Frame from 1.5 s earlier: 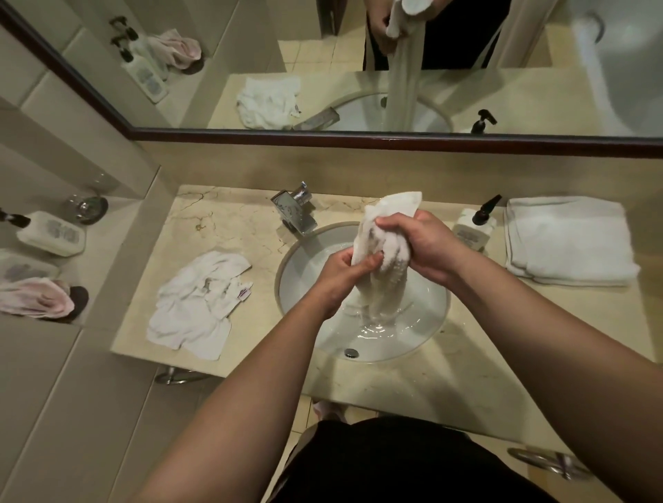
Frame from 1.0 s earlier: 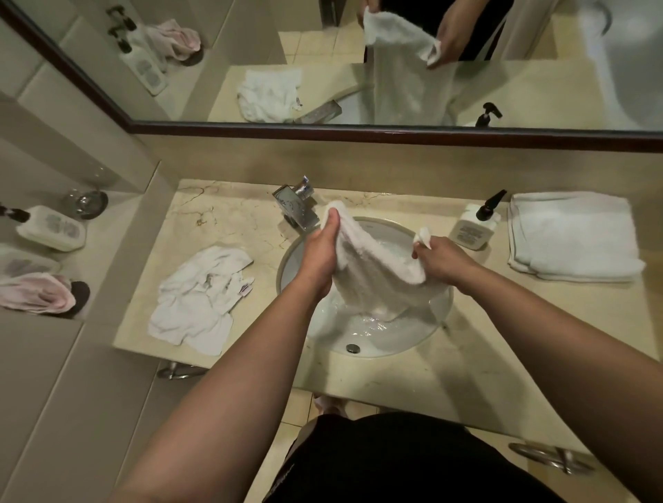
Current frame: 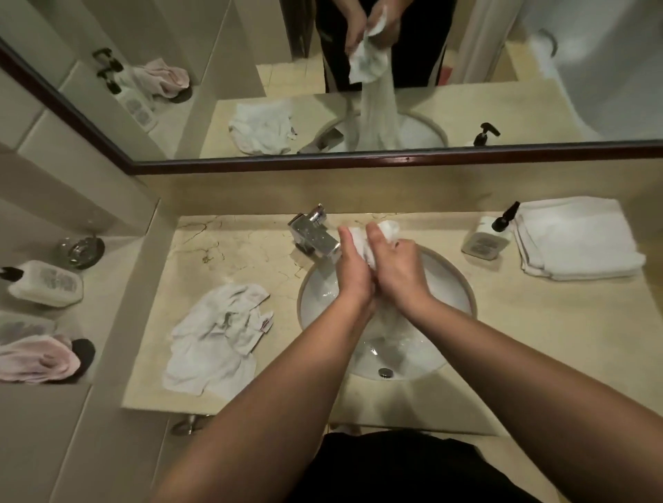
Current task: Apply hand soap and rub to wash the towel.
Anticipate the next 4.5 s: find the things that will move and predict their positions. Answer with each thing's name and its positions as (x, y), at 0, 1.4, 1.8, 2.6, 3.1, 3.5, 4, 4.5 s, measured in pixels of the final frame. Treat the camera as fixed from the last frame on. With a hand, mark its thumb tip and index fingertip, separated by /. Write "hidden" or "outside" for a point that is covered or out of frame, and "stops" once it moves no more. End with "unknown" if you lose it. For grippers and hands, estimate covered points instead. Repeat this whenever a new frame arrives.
wet white towel: (373, 249) (368, 285) (374, 295) (368, 246) (394, 274) (401, 286) (390, 308) (382, 310)
left hand: (350, 224)/(384, 246) (354, 242)/(373, 257) (361, 240)/(379, 258) (350, 231)/(370, 244) (374, 231)/(394, 244) (384, 248)/(403, 262) (357, 276)/(345, 279) (364, 298)/(362, 305)
right hand: (368, 225)/(372, 263) (374, 229)/(363, 254) (372, 217)/(367, 245) (371, 234)/(365, 262) (403, 222)/(393, 250) (407, 232)/(403, 258) (418, 291)/(425, 279) (401, 299)/(404, 307)

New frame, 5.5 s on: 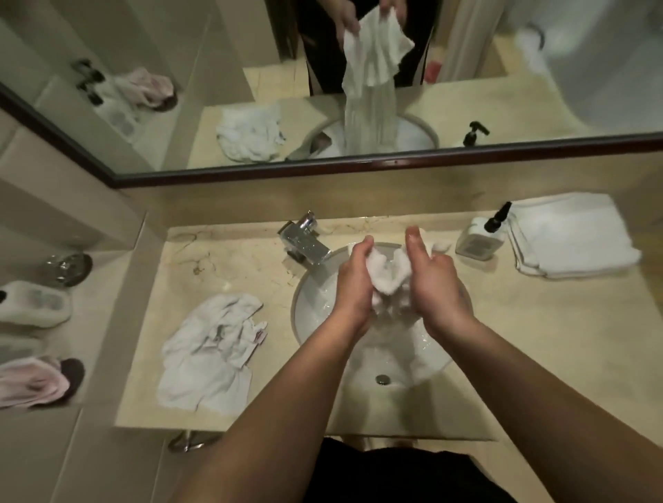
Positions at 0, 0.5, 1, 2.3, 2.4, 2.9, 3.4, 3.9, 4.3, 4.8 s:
wet white towel: (392, 282) (381, 277) (379, 273) (379, 250) (378, 258) (379, 258) (394, 287) (371, 256) (386, 266) (378, 251)
left hand: (373, 238)/(389, 257) (370, 263)/(389, 276) (370, 259)/(387, 268) (361, 249)/(375, 257) (369, 253)/(385, 260) (369, 236)/(381, 247) (378, 251)/(394, 261) (363, 240)/(375, 250) (376, 247)/(390, 257) (372, 240)/(384, 252)
right hand: (409, 228)/(395, 255) (384, 248)/(380, 280) (383, 245)/(377, 268) (373, 244)/(367, 264) (383, 241)/(376, 261) (384, 240)/(378, 255) (398, 235)/(389, 257) (378, 238)/(369, 257) (394, 238)/(384, 258) (387, 233)/(379, 255)

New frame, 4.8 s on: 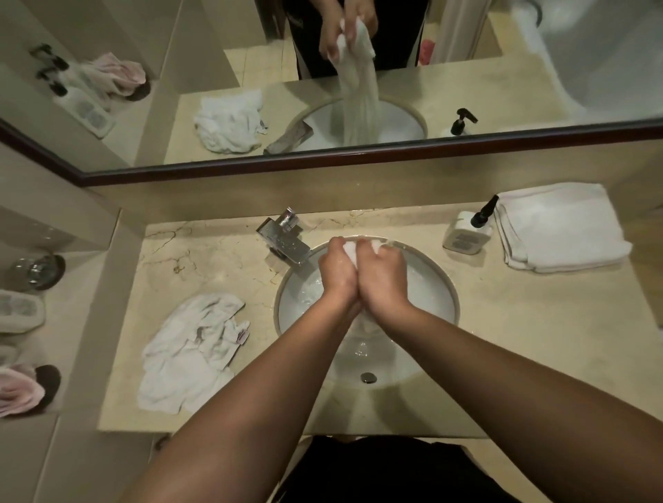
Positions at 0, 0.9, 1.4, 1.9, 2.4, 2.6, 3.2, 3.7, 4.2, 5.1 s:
wet white towel: (353, 255) (347, 256) (369, 286) (363, 300) (366, 300) (365, 309) (362, 295) (359, 274) (359, 289) (360, 252)
left hand: (348, 243)/(360, 255) (339, 236)/(353, 249) (352, 251)/(343, 270) (340, 285)/(336, 289) (347, 299)/(345, 307) (342, 299)/(351, 310) (332, 261)/(334, 266) (349, 264)/(367, 273) (340, 249)/(360, 261) (326, 244)/(346, 253)
right hand: (361, 237)/(354, 260) (357, 233)/(353, 260) (391, 252)/(389, 270) (385, 291)/(395, 293) (391, 288)/(400, 284) (386, 294)/(380, 299) (382, 260)/(383, 269) (361, 228)/(369, 273) (350, 240)/(354, 270) (332, 249)/(332, 276)

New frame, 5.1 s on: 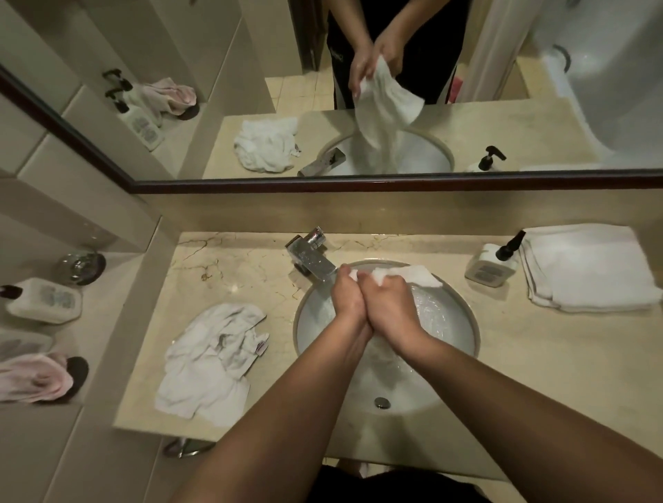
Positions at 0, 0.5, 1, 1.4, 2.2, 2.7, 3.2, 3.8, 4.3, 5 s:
wet white towel: (388, 276) (377, 306) (372, 294) (377, 312) (374, 272) (367, 304) (379, 326) (381, 319) (381, 333) (400, 329)
left hand: (355, 265)/(374, 275) (361, 269)/(380, 278) (364, 267)/(385, 278) (365, 275)/(386, 284) (361, 277)/(378, 288) (361, 275)/(377, 290) (350, 295)/(344, 302) (352, 330)/(341, 326) (361, 318)/(368, 328) (359, 295)/(367, 302)
right hand: (362, 271)/(360, 296) (377, 258)/(374, 286) (370, 256)/(375, 289) (377, 258)/(376, 286) (364, 271)/(366, 297) (381, 261)/(381, 292) (422, 304)/(425, 307) (393, 327)/(410, 321) (396, 321)/(395, 331) (440, 297)/(432, 300)

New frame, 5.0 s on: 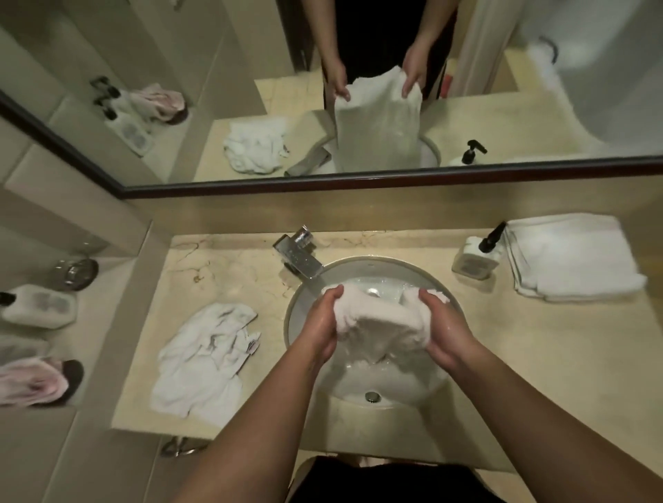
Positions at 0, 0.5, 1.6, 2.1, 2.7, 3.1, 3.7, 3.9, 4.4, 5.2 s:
wet white towel: (382, 322) (395, 329) (379, 308) (368, 290) (368, 299) (351, 285) (340, 281) (353, 316) (332, 286) (366, 322)
left hand: (342, 289)/(350, 296) (376, 287)/(391, 296) (358, 279)/(391, 294) (349, 276)/(368, 288) (355, 270)/(374, 280) (346, 270)/(358, 284) (338, 270)/(344, 285) (346, 282)/(357, 295) (333, 273)/(342, 289) (346, 301)/(343, 306)
right hand: (420, 289)/(413, 292) (391, 258)/(388, 292) (378, 266)/(374, 294) (364, 280)/(364, 305) (370, 273)/(366, 291) (354, 282)/(347, 300) (342, 277)/(334, 292) (362, 272)/(351, 288) (336, 281)/(331, 299) (390, 298)/(393, 304)

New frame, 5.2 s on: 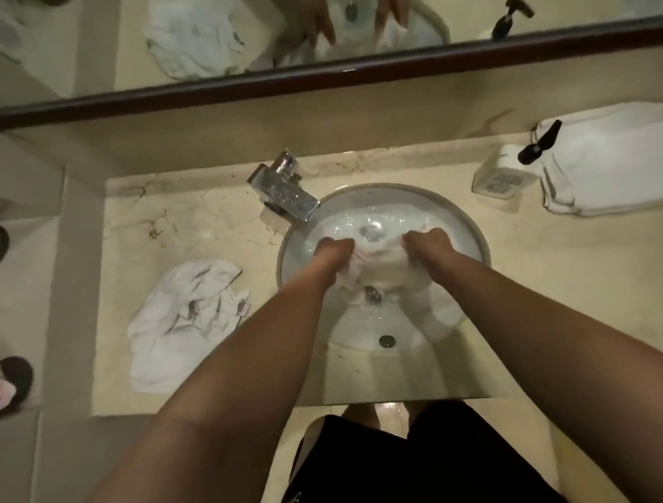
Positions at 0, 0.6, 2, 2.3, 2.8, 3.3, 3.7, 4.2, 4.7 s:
wet white towel: (379, 267) (371, 261) (380, 265) (374, 243) (353, 226) (388, 246) (406, 253) (387, 213) (415, 250)
left hand: (352, 244)/(348, 251) (348, 264)/(343, 273) (361, 214)/(380, 238) (356, 222)/(371, 243) (339, 201)/(365, 224) (360, 202)/(394, 220) (384, 201)/(415, 219) (371, 189)/(392, 212) (396, 197)/(422, 217)
right hand: (406, 237)/(410, 243) (386, 261)/(402, 259) (374, 215)/(378, 261) (382, 219)/(378, 263) (360, 213)/(355, 251) (392, 168)/(387, 212) (412, 173)/(401, 211) (388, 198)/(378, 229) (426, 172)/(410, 209)

